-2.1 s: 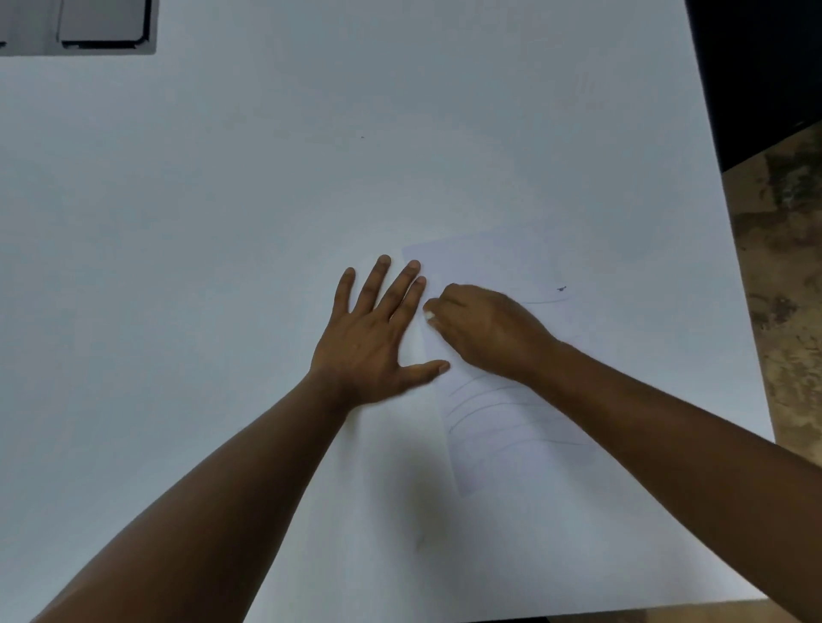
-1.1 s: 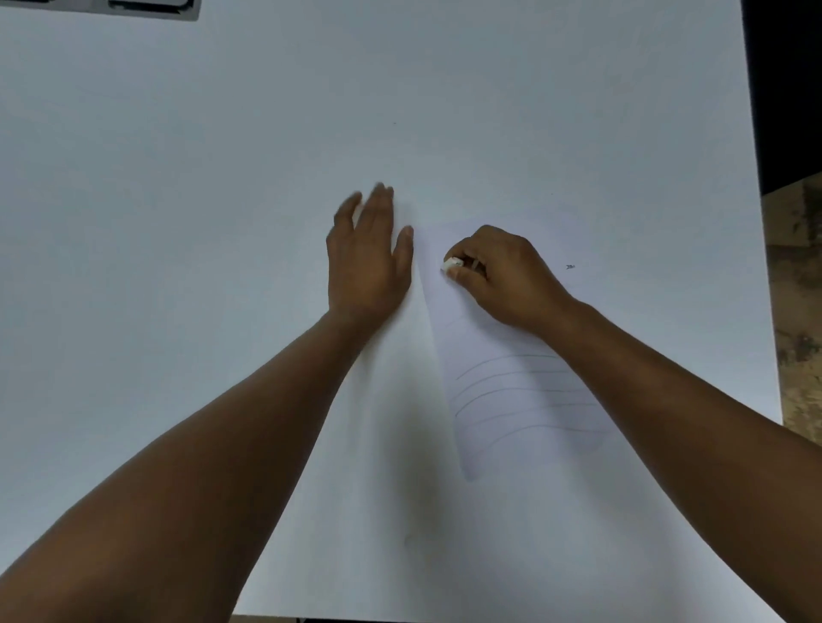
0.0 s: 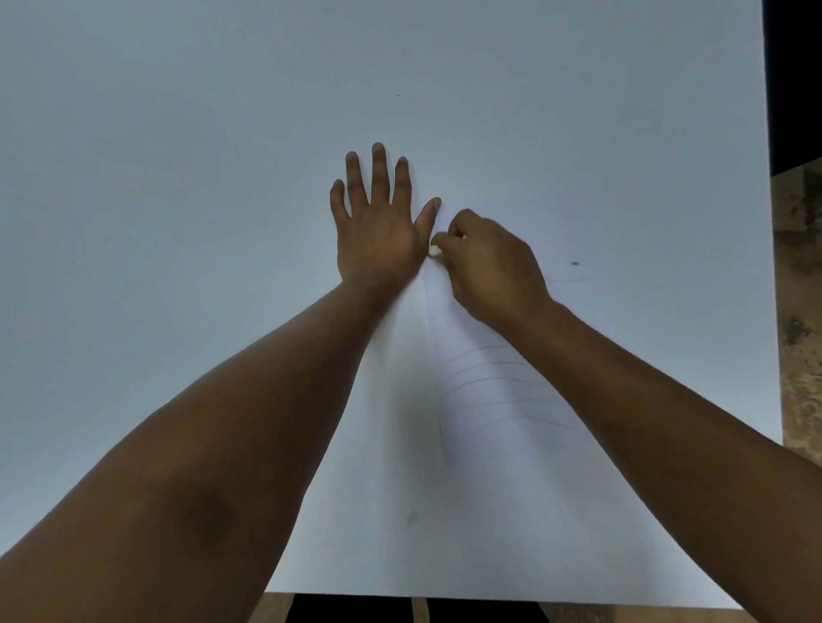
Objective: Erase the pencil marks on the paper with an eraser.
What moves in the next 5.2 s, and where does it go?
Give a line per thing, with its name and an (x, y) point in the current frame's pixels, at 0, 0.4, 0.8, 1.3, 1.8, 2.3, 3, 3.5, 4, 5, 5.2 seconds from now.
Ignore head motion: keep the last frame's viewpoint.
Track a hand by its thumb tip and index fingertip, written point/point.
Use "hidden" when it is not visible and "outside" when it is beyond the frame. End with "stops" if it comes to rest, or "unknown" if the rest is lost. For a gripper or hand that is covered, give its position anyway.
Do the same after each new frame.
small white eraser: (435, 251) (463, 250) (460, 301) (496, 279) (499, 241) (467, 249) (571, 259) (552, 258) (526, 259) (504, 267) (580, 260)
sheet of paper with pencil lines: (511, 328) (518, 327) (518, 325) (524, 311) (524, 312) stops
left hand: (429, 202)/(393, 159) (427, 200)/(393, 159) (429, 200)/(395, 160) (464, 305)/(446, 221) (471, 312)/(440, 219) stops
right hand: (444, 251)/(440, 245) (468, 251)/(467, 242) (493, 311)/(470, 296) (502, 277)/(500, 271) (505, 242)/(508, 249) (471, 249)/(472, 255) (577, 265)/(573, 270) (559, 263)/(553, 271) (535, 264)/(530, 272) (514, 267)/(510, 277) (586, 267)/(581, 272)

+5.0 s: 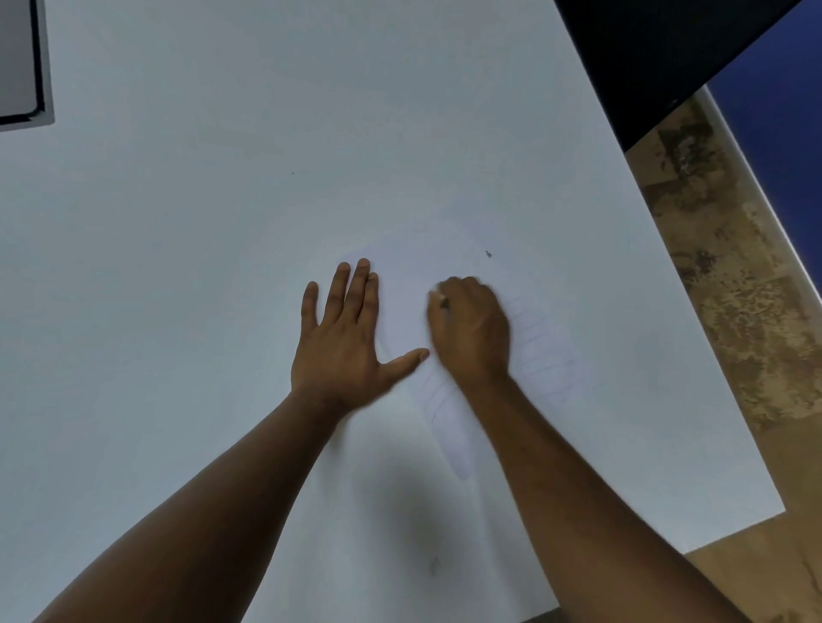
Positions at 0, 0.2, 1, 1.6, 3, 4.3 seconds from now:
small white eraser: (437, 295) (499, 269) (451, 294) (395, 320) (444, 301) (419, 324)
left hand: (420, 343)/(369, 271) (420, 343)/(367, 270) (422, 344)/(372, 270) (419, 360)/(369, 285) stops
right hand: (445, 293)/(445, 302) (505, 273)/(504, 278) (454, 298)/(452, 288) (401, 321)/(400, 323) (451, 300)/(453, 307) (430, 327)/(429, 330)

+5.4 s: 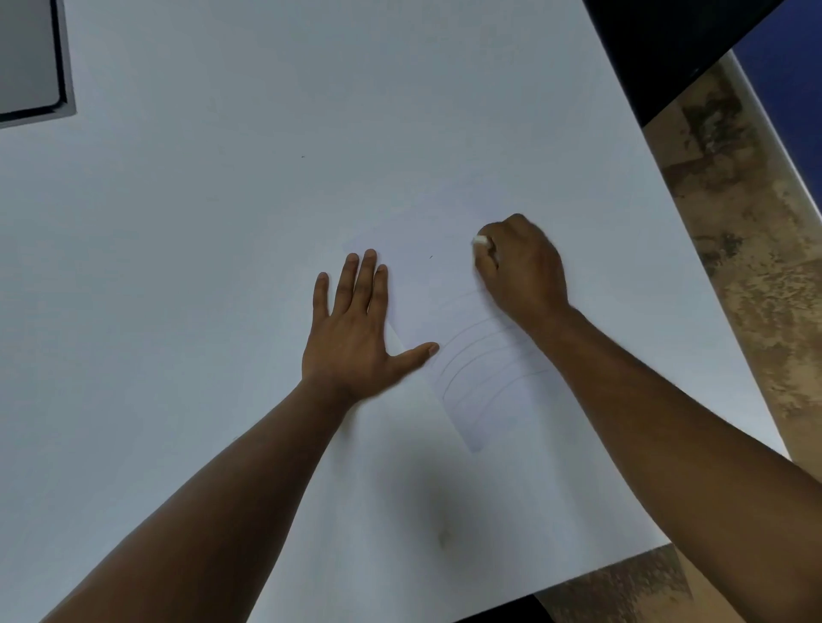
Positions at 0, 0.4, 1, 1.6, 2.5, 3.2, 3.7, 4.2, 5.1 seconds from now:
small white eraser: (480, 241) (486, 283) (445, 312) (484, 304) (475, 303) (484, 291) (546, 275) (547, 279) (538, 304)
left hand: (431, 337)/(376, 262) (432, 337)/(377, 262) (452, 373)/(401, 303) (453, 373)/(400, 304) (453, 373)/(402, 304) (454, 373)/(400, 303) (454, 373)/(401, 303) (454, 373)/(401, 303) (455, 375)/(416, 307)
right hand: (486, 242)/(490, 246) (492, 284)/(494, 290) (447, 313)/(444, 310) (488, 307)/(486, 305) (479, 308)/(478, 305) (491, 294)/(488, 293) (557, 278)/(550, 280) (552, 280)/(545, 280) (543, 303)/(535, 304)

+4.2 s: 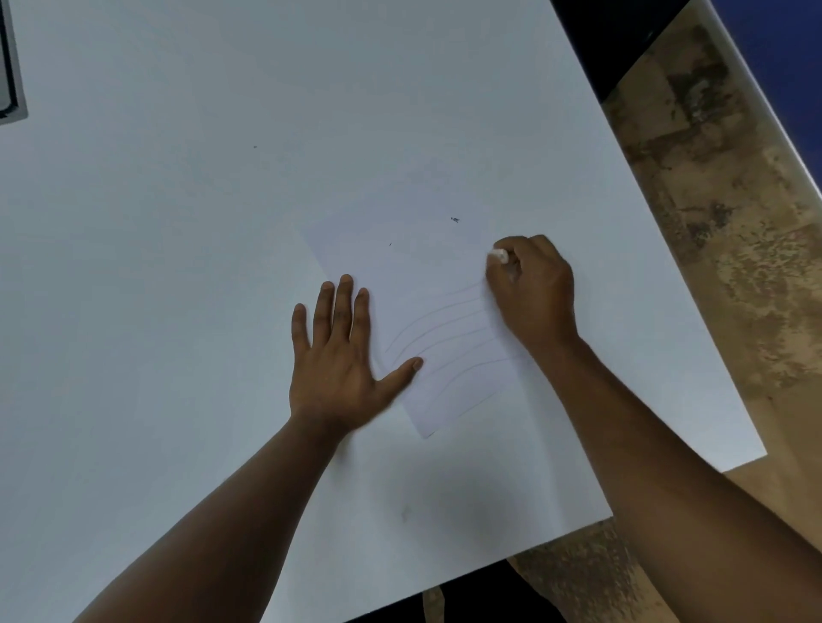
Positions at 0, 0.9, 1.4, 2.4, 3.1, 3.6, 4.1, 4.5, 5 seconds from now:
small white eraser: (498, 256) (490, 281) (513, 269) (415, 213) (464, 237) (438, 305) (390, 300) (414, 327) (426, 293)
sheet of paper with pencil lines: (430, 295) (431, 295) (432, 295) (430, 294) (430, 293) (429, 292) (445, 258) (428, 273) (425, 273)
right hand: (502, 256)/(497, 257) (495, 280)/(489, 281) (516, 271)/(510, 270) (425, 211)/(430, 219) (497, 221)/(485, 231) (440, 305)/(436, 293) (390, 299)/(384, 290) (416, 317)/(406, 329) (427, 294)/(421, 292)

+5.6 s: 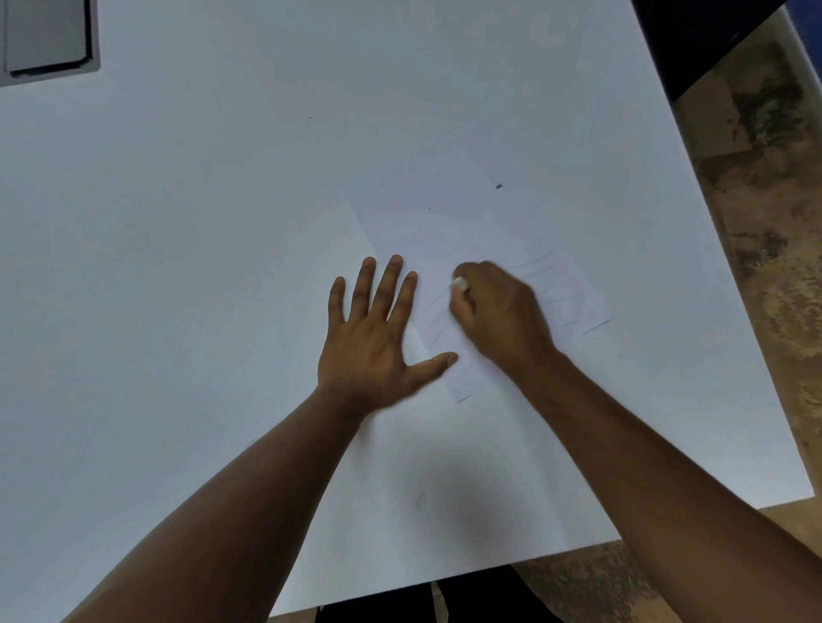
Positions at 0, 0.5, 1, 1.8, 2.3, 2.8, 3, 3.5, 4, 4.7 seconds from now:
small white eraser: (460, 284) (433, 301) (449, 277) (485, 264) (483, 273) (486, 281) (549, 230) (513, 227) (512, 232) (524, 229)
left hand: (448, 348)/(407, 271) (447, 349)/(407, 272) (448, 347)/(407, 271) (445, 342)/(407, 270) (444, 345)/(410, 272) (444, 344)/(409, 272) (443, 344)/(410, 273) (444, 346)/(411, 274) (481, 227)/(480, 217) (465, 227)/(476, 212)
right hand: (463, 280)/(459, 281) (445, 302)/(442, 295) (460, 281)/(456, 274) (493, 271)/(484, 263) (491, 275)/(486, 269) (497, 278)/(493, 276) (558, 233)/(548, 227) (514, 231)/(508, 226) (515, 236)/(510, 231) (523, 231)/(520, 228)

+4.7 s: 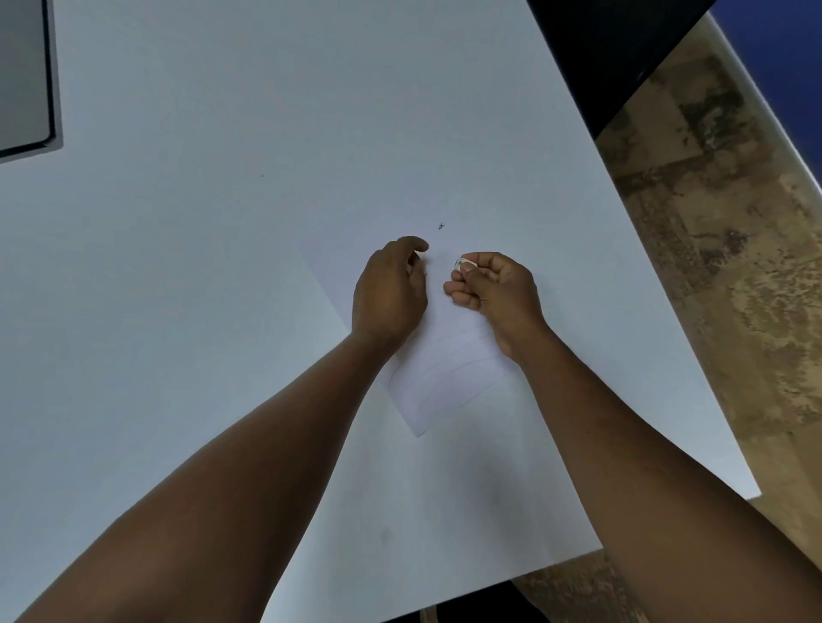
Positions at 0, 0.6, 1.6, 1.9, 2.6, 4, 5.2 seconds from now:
small white eraser: (464, 265) (445, 317) (444, 324) (431, 313) (401, 310) (343, 201) (344, 232)
sheet of paper with pencil lines: (421, 299) (440, 307) stops
left hand: (409, 267)/(419, 251) (409, 359)/(387, 306) (423, 370)/(381, 301) stops
right hand: (463, 266)/(461, 263) (446, 319)/(445, 308) (450, 331)/(447, 326) (435, 316)/(433, 307) (405, 308)/(406, 301) (345, 199)/(347, 204) (352, 232)/(348, 233)

